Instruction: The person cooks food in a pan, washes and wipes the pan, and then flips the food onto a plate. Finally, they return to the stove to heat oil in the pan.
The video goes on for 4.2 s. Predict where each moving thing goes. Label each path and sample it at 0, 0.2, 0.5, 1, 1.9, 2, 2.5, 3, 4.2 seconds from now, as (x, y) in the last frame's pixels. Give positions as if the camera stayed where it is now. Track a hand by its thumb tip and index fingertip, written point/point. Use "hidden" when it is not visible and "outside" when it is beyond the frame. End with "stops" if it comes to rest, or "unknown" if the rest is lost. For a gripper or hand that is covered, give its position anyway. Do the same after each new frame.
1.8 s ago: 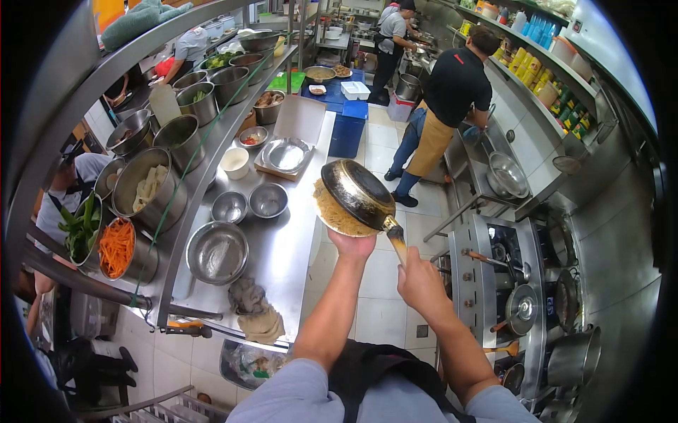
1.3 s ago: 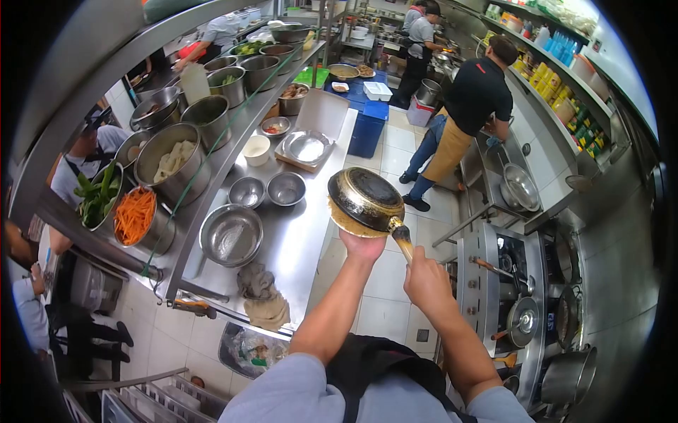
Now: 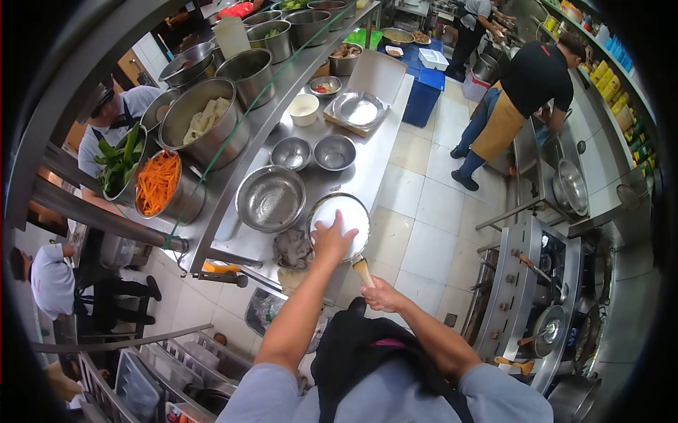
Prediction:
blackened gold frying pan with wooden handle: (340, 225) (347, 220) (352, 214) (348, 224) (336, 222) (339, 220) (446, 171) (573, 307) (564, 397)
round white plate: (340, 224) (348, 220) (353, 214) (348, 223) (336, 220) (338, 218) (459, 178) hidden hidden
left hand: (358, 232)/(336, 212) (368, 230)/(350, 207) (372, 224)/(355, 201) (366, 233)/(352, 211) (348, 268)/(347, 277) (349, 263)/(349, 275) (402, 229)/(398, 224) (541, 302)/(544, 296) (557, 382)/(563, 378)
right hand: (362, 291)/(366, 287) (366, 287)/(371, 285) (371, 280)/(376, 277) (365, 281)/(370, 282) (334, 244)/(333, 231) (329, 232)/(333, 214) (473, 178)/(467, 163) (574, 326)/(583, 308) (552, 412)/(566, 396)

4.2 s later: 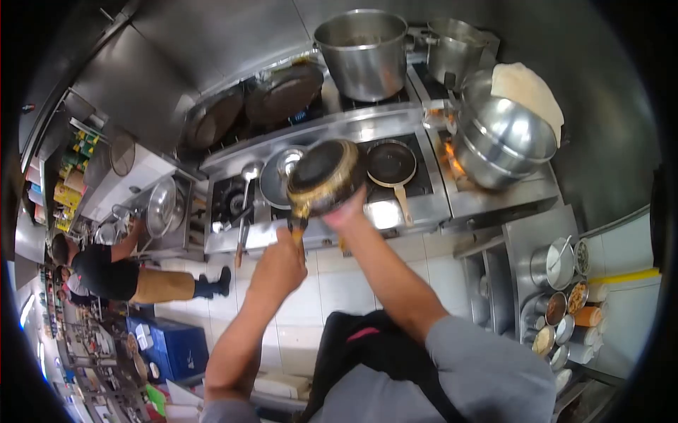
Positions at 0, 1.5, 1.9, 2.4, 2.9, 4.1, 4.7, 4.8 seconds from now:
blackened gold frying pan with wooden handle: (323, 176) (324, 180) (335, 194) (334, 198) (314, 186) (270, 149) (298, 167) (319, 187)
left hand: (297, 243)/(287, 232) (325, 249)/(328, 252) (334, 246)/(335, 244) (340, 251)/(339, 247) (264, 238)/(263, 221) (240, 196)/(243, 188) (253, 220)/(250, 195) (262, 235)/(264, 208)
right hand: (361, 163)/(327, 155) (351, 181)/(334, 168) (354, 185)/(338, 174) (351, 189)/(336, 179) (338, 185)/(322, 174) (305, 148)/(281, 136) (331, 173)/(307, 151) (348, 200)/(324, 175)

